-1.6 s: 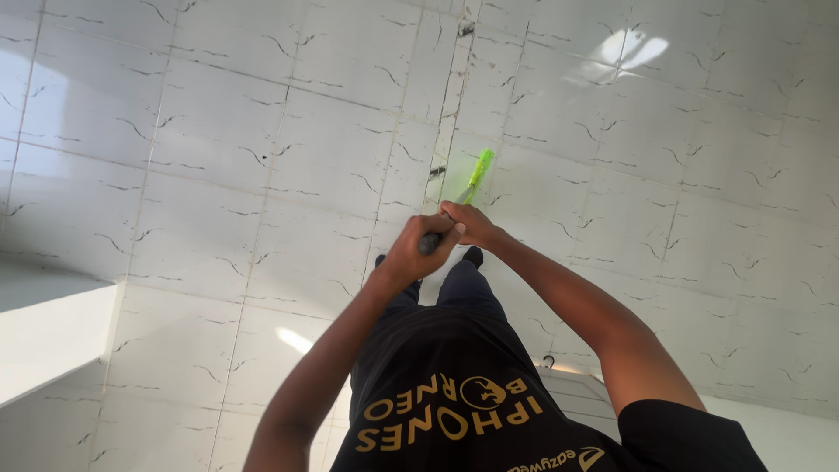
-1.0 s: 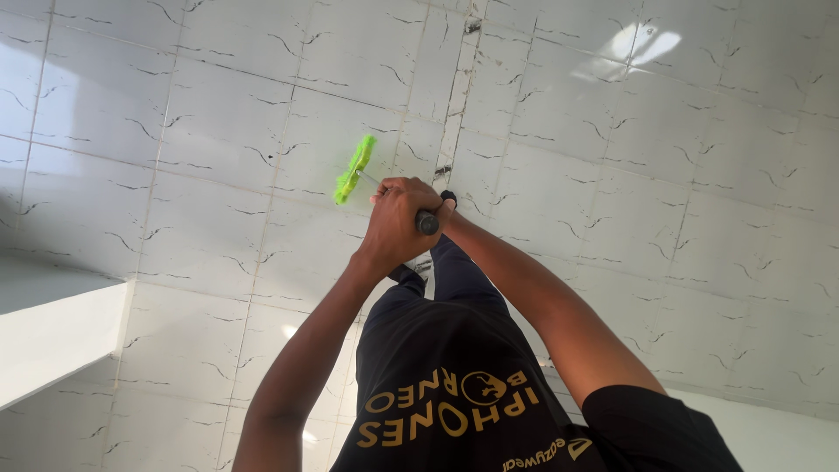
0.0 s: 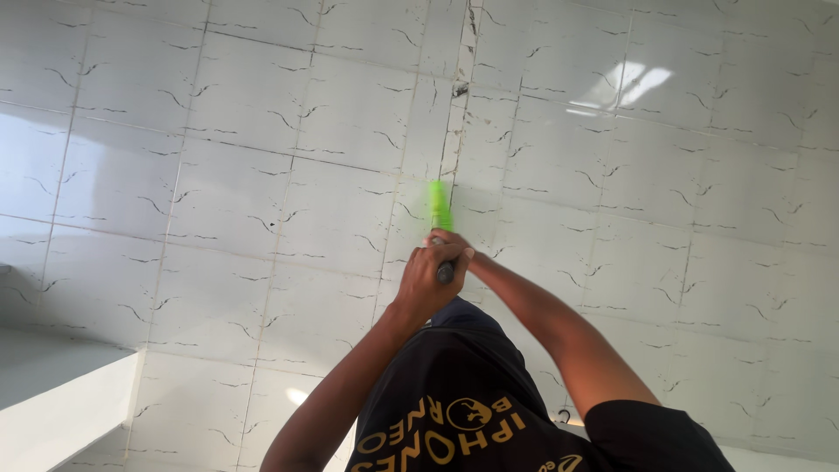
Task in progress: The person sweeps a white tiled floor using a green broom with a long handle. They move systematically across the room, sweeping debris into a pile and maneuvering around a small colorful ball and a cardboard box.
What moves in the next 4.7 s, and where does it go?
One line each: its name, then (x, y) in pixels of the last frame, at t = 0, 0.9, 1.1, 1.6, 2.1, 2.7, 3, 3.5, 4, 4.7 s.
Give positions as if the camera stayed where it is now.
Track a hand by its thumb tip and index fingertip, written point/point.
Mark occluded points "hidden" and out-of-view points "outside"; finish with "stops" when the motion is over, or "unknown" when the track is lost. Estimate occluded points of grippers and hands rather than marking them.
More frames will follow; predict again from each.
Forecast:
green broom with long gray handle: (440, 223) (483, 162) (502, 164) (430, 155) (476, 126) (501, 109) (441, 82) (418, 16) outside outside
left hand: (467, 253)/(459, 265) (470, 175)/(456, 201) (482, 170)/(472, 192) (505, 171)/(492, 184) (543, 156)/(524, 166) (529, 138)/(517, 141) (493, 100)/(484, 106) (523, 6)/(507, 19) outside outside
right hand: (424, 244)/(421, 242) (447, 198)/(445, 189) (458, 196)/(466, 195) (418, 183)/(424, 190) (455, 160)/(461, 163) (476, 154)/(482, 156) (423, 127)/(428, 133) (422, 61)/(421, 62) (469, 51)/(478, 51) (381, 40)/(381, 46)

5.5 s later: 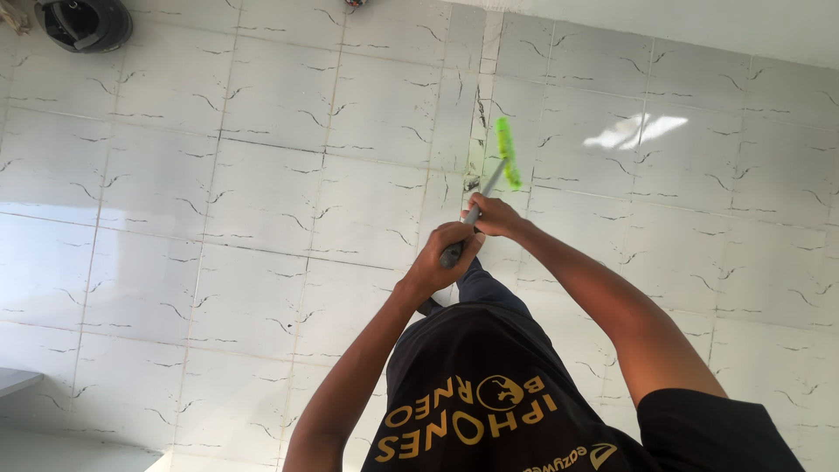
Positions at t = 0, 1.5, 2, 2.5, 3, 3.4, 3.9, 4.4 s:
green broom with long gray handle: (490, 184) (537, 88) (473, 99) (470, 77) (557, 8) (502, 20) outside outside
left hand: (480, 239)/(469, 246) (530, 107)/(522, 123) (554, 78)/(548, 89) (563, 47)/(549, 64) (579, 35)/(565, 47) (563, 10)/(558, 15) outside outside
right hand: (461, 214)/(472, 211) (492, 141)/(500, 137) (461, 133)/(461, 139) (465, 106)/(464, 111) (526, 71)/(532, 71) (484, 83)/(485, 82) (444, 20)/(447, 29) (492, 9)/(492, 7)

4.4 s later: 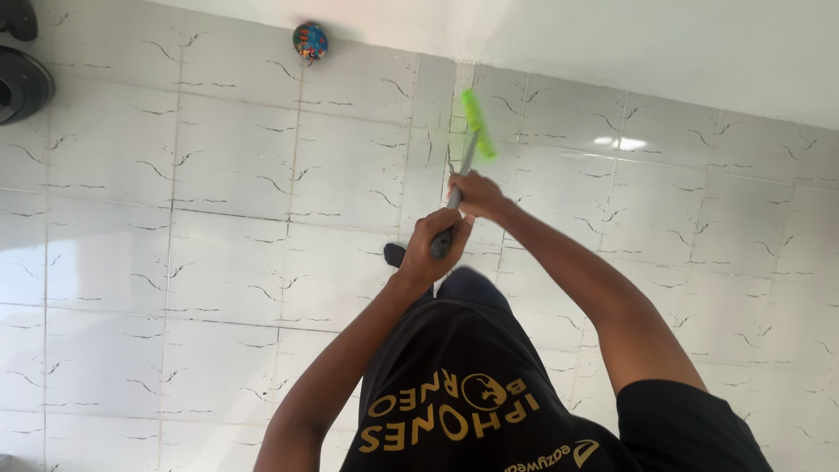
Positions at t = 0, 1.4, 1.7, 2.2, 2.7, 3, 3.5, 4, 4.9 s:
green broom with long gray handle: (467, 161) (505, 42) (486, 28) (412, 25) (429, 0) (377, 37) (312, 9) (301, 21) outside
left hand: (471, 222)/(457, 235) (522, 73)/(510, 90) (523, 16)/(518, 20) (480, 8)/(475, 37) (477, 11)/(468, 37) (416, 25)/(419, 44) (354, 1)/(361, 29) outside/(315, 13) outside
right hand: (452, 198)/(452, 192) (487, 115)/(482, 106) (469, 103)/(467, 97) (418, 104)/(420, 97) (444, 71)/(443, 65) (399, 97)/(395, 94) (358, 73)/(359, 66) (347, 76)/(344, 73) (345, 30)/(344, 30)

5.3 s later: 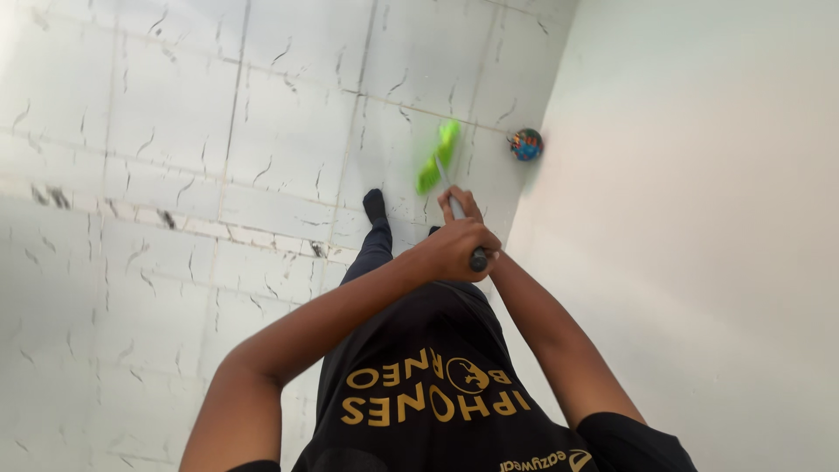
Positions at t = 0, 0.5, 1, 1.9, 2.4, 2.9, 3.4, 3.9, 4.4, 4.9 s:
green broom with long gray handle: (446, 182) (393, 176) (364, 238) (271, 143) (96, 241) (140, 298) (107, 196) (64, 254) (90, 173) outside
left hand: (487, 258)/(474, 264) (468, 237)/(445, 244) (413, 216)/(409, 234) (291, 165)/(292, 178) (194, 193)/(185, 183) (203, 243)/(195, 243) (187, 187)/(183, 184) (152, 210)/(142, 206) (173, 168)/(169, 167) (96, 130)/(94, 120)
right hand: (442, 203)/(449, 192) (400, 195)/(407, 186) (392, 235)/(388, 227) (322, 154)/(316, 136) (80, 254)/(142, 241) (73, 266)/(128, 269) (82, 294)/(120, 277) outside/(40, 239) (56, 233)/(97, 224) outside

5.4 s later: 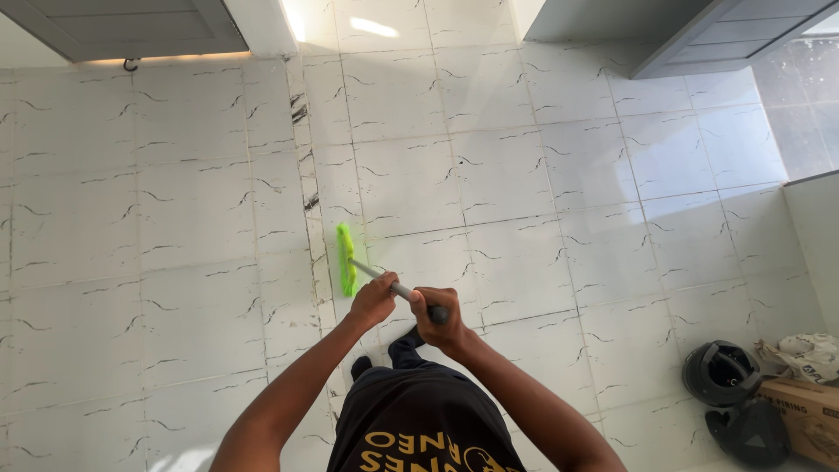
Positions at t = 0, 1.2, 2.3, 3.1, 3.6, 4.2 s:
green broom with long gray handle: (370, 271) (385, 215) (410, 146) (382, 119) (360, 93) (328, 85)
left hand: (397, 290)/(396, 286) (399, 248)/(402, 242) (428, 186)/(423, 177) (410, 158)/(409, 155) (384, 139)/(387, 138) (348, 133)/(353, 128)
right hand: (411, 290)/(420, 315) (421, 259)/(444, 273) (407, 165)/(435, 179) (381, 105)/(395, 122) (370, 88)/(390, 113) (338, 91)/(353, 92)

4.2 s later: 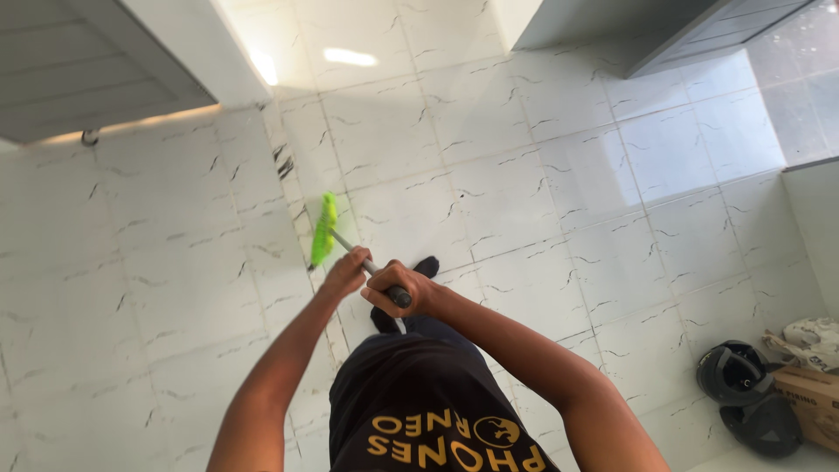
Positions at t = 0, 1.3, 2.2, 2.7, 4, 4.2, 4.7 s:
green broom with long gray handle: (343, 244) (385, 135) (517, 130) (401, 56) outside outside outside
left hand: (364, 264)/(369, 257) (411, 174)/(403, 156) (498, 170)/(492, 168) (417, 103)/(408, 102) (393, 32)/(388, 38) (369, 26)/(360, 29) (377, 40)/(381, 34)
right hand: (368, 291)/(386, 294) (433, 150)/(451, 156) (478, 124)/(497, 137) (424, 77)/(452, 88) outside outside outside

